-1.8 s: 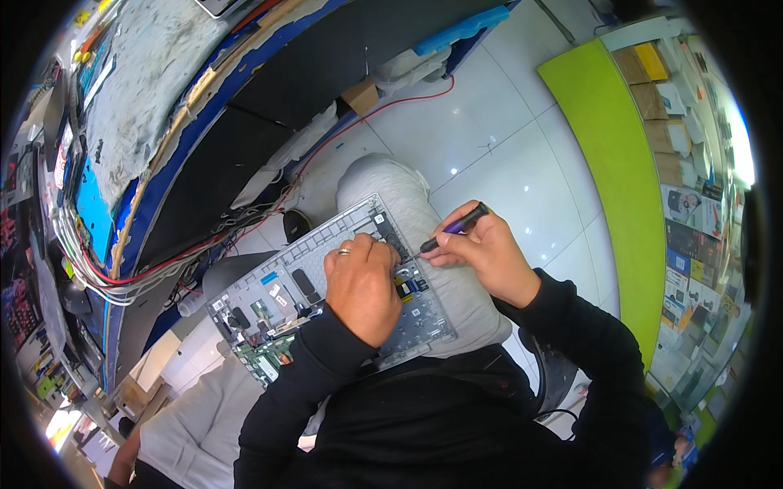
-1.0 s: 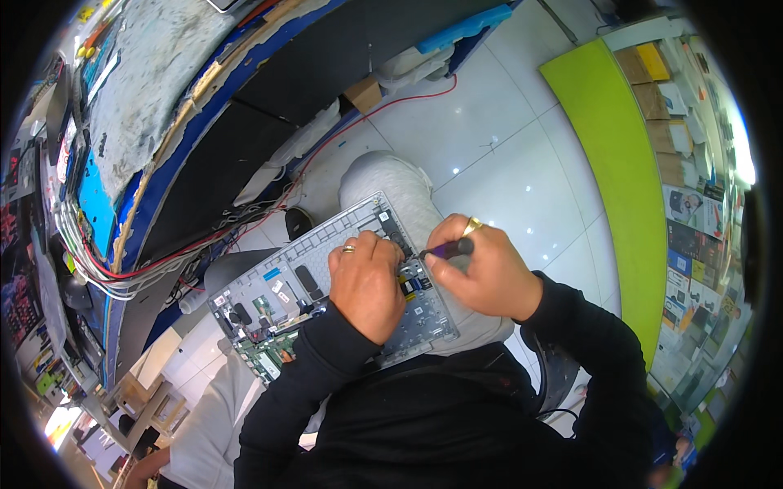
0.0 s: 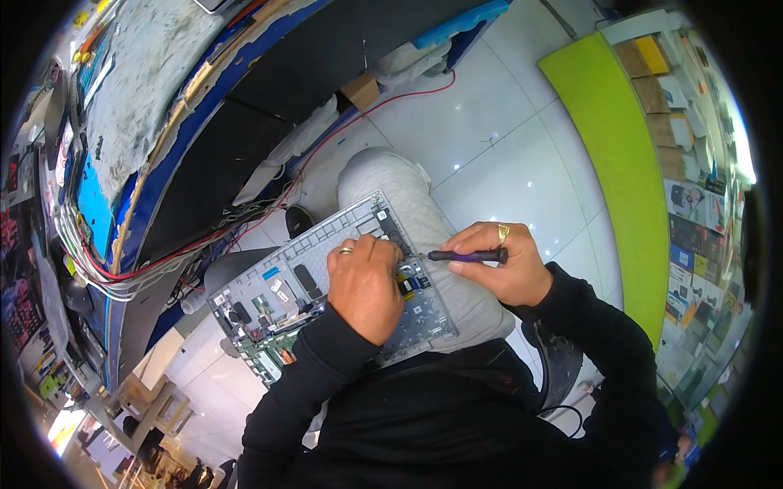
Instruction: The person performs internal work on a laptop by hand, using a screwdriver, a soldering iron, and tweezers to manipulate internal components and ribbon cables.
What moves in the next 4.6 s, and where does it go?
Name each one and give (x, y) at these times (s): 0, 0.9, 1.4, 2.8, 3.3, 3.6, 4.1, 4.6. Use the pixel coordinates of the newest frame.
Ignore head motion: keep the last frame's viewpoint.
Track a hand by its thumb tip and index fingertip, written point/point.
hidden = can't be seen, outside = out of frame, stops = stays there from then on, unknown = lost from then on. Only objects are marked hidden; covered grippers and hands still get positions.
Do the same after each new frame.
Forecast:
purple and black screwdriver: (461, 256) (458, 271) (445, 272) (445, 278) (446, 271) (445, 267) (444, 260) (446, 260)
left hand: (380, 270)/(396, 257) (381, 269)/(395, 259) (382, 265)/(395, 260) (386, 262)/(394, 263) (384, 261)/(388, 250) (393, 266)/(395, 252) (395, 256)/(393, 255) (392, 254)/(391, 255)
right hand: (455, 267)/(457, 253) (452, 278)/(456, 268) (465, 281)/(465, 277) (454, 292)/(461, 281) (454, 284)/(459, 270) (456, 278)/(460, 263) (462, 269)/(462, 257) (460, 262)/(459, 263)

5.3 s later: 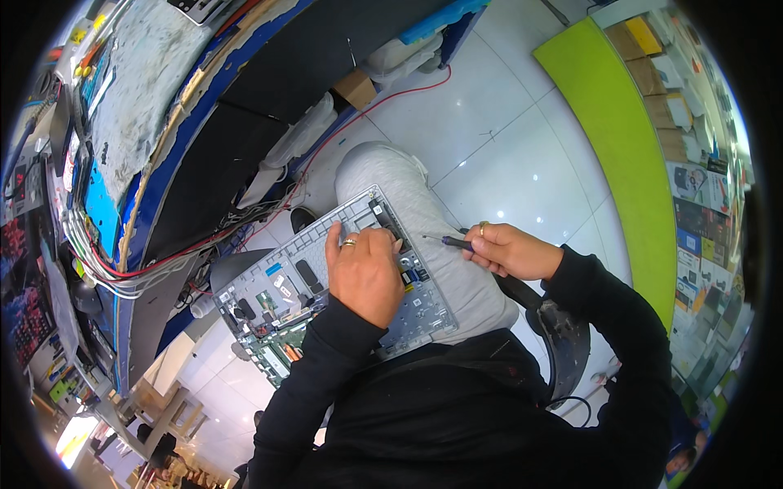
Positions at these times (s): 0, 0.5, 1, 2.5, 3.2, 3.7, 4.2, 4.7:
purple and black screwdriver: (461, 244) (432, 221) (398, 195) (409, 199) (431, 220) stops
left hand: (391, 244)/(388, 245) (394, 245)/(391, 243) (393, 245)/(391, 242) (383, 236)/(385, 214) (377, 252)/(377, 239) (383, 256)/(377, 244) (385, 258)/(380, 245) (387, 256)/(380, 235)
right hand: (470, 247)/(466, 261) (424, 233)/(422, 216) (387, 215)/(400, 202) (401, 224)/(407, 214) (423, 254)/(438, 242) (425, 253)/(438, 241) (427, 258)/(445, 241) (425, 252)/(436, 242)

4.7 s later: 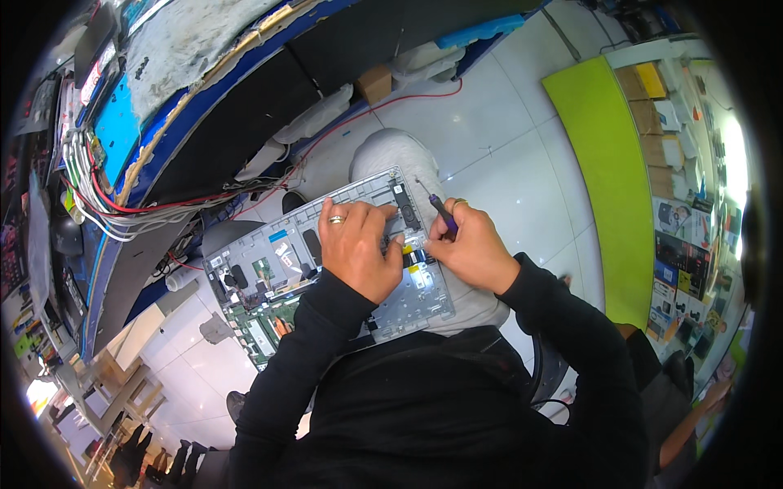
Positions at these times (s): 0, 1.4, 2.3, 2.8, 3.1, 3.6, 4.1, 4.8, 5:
purple and black screwdriver: (442, 211) (50, 218) (50, 218) hidden hidden hidden hidden hidden hidden
corded soldering iron: hidden hidden hidden hidden outside (548, 97) (486, 172) (469, 183) (465, 182)
left hand: (395, 239)/(392, 216) (408, 228)/(409, 201) (407, 229)/(410, 199) (398, 234)/(399, 203) (397, 230)/(396, 199) (389, 238)/(400, 236) stops
right hand: (431, 240)/(443, 232) (88, 218)/(85, 194) unknown

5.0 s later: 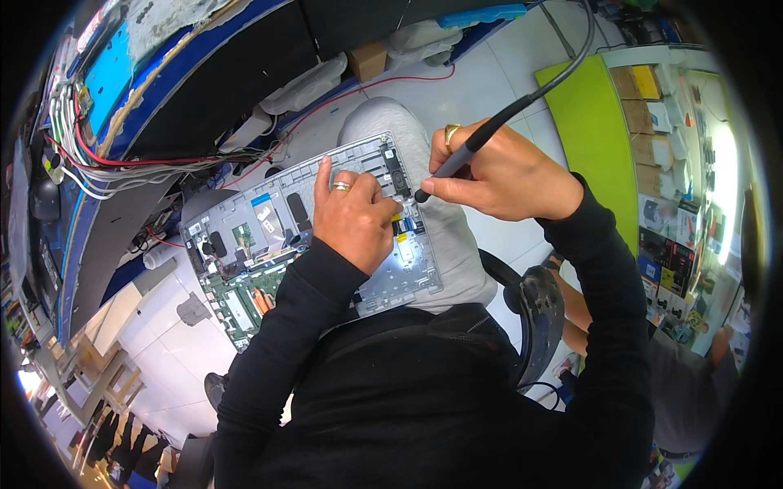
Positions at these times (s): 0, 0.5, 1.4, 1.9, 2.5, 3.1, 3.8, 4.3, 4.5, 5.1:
corded soldering iron: (466, 150) (457, 150) (475, 158) (475, 164) (471, 161) (464, 154) (496, 160) (509, 159) (514, 158) (517, 160)
left hand: (382, 214)/(395, 212) (383, 213)/(395, 210) (379, 218)/(397, 208) (372, 217)/(394, 210) (370, 218)/(394, 209) (367, 219)/(392, 210) (365, 219)/(391, 208) (366, 223)/(390, 212) stops
right hand: (430, 190)/(447, 172) (427, 187)/(442, 169) (434, 189)/(461, 175) (429, 196)/(455, 183) (426, 194)/(450, 182) (424, 180)/(451, 178) (455, 178)/(484, 181) (469, 177)/(494, 182) (472, 174)/(497, 179) (476, 175)/(501, 180)

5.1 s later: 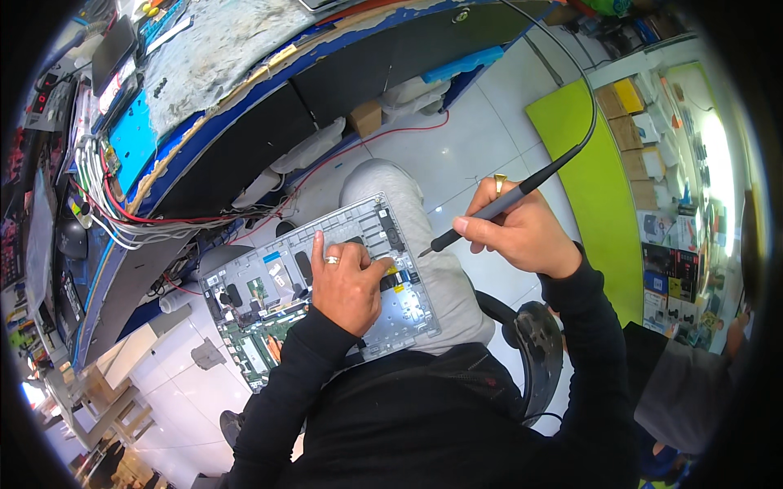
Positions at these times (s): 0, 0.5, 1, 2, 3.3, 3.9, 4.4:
corded soldering iron: (494, 209) (490, 211) (488, 212) (480, 217) (454, 230) (450, 230) (509, 145)
left hand: (370, 277)/(388, 263) (358, 276)/(375, 261) (358, 280)/(378, 267) (371, 285)/(380, 267) (375, 292)/(390, 274) stops
right hand: (457, 228)/(481, 230) (454, 228)/(473, 232) (450, 234)/(474, 233) (442, 239)/(462, 237) (417, 256)/(433, 248) (413, 253)/(430, 242) (489, 139)/(489, 129)

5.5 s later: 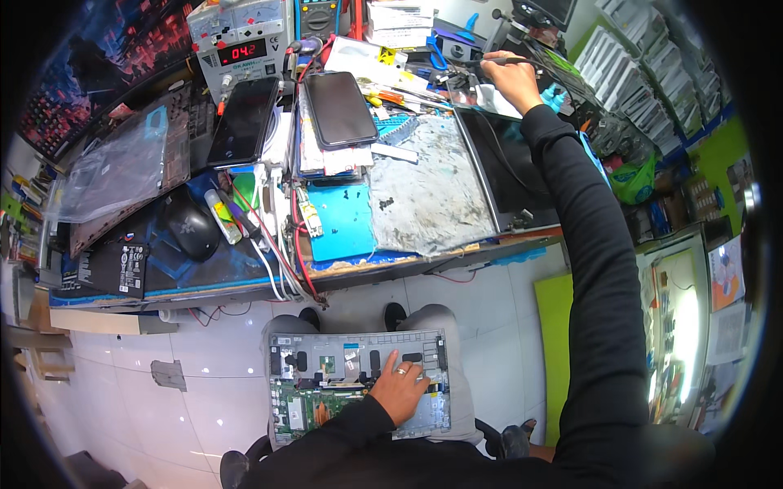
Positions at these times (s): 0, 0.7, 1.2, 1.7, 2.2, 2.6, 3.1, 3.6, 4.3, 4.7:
open silver laptop chassis: (358, 386) (358, 386) (360, 384) (359, 385) (374, 382) (375, 386) (367, 384) (358, 381) stops
corded soldering iron: (503, 61) (495, 57) (495, 30) hidden hidden hidden hidden hidden hidden hidden
right hand: (483, 63)/(479, 61) (473, 59)/(472, 56) (483, 30)/(485, 35) (465, 32)/(467, 38) (563, 153)/(555, 143) (499, 378)/(499, 371) (466, 384)/(468, 378) (451, 298)/(452, 292) (308, 194)/(323, 180) (326, 181)/(331, 179)

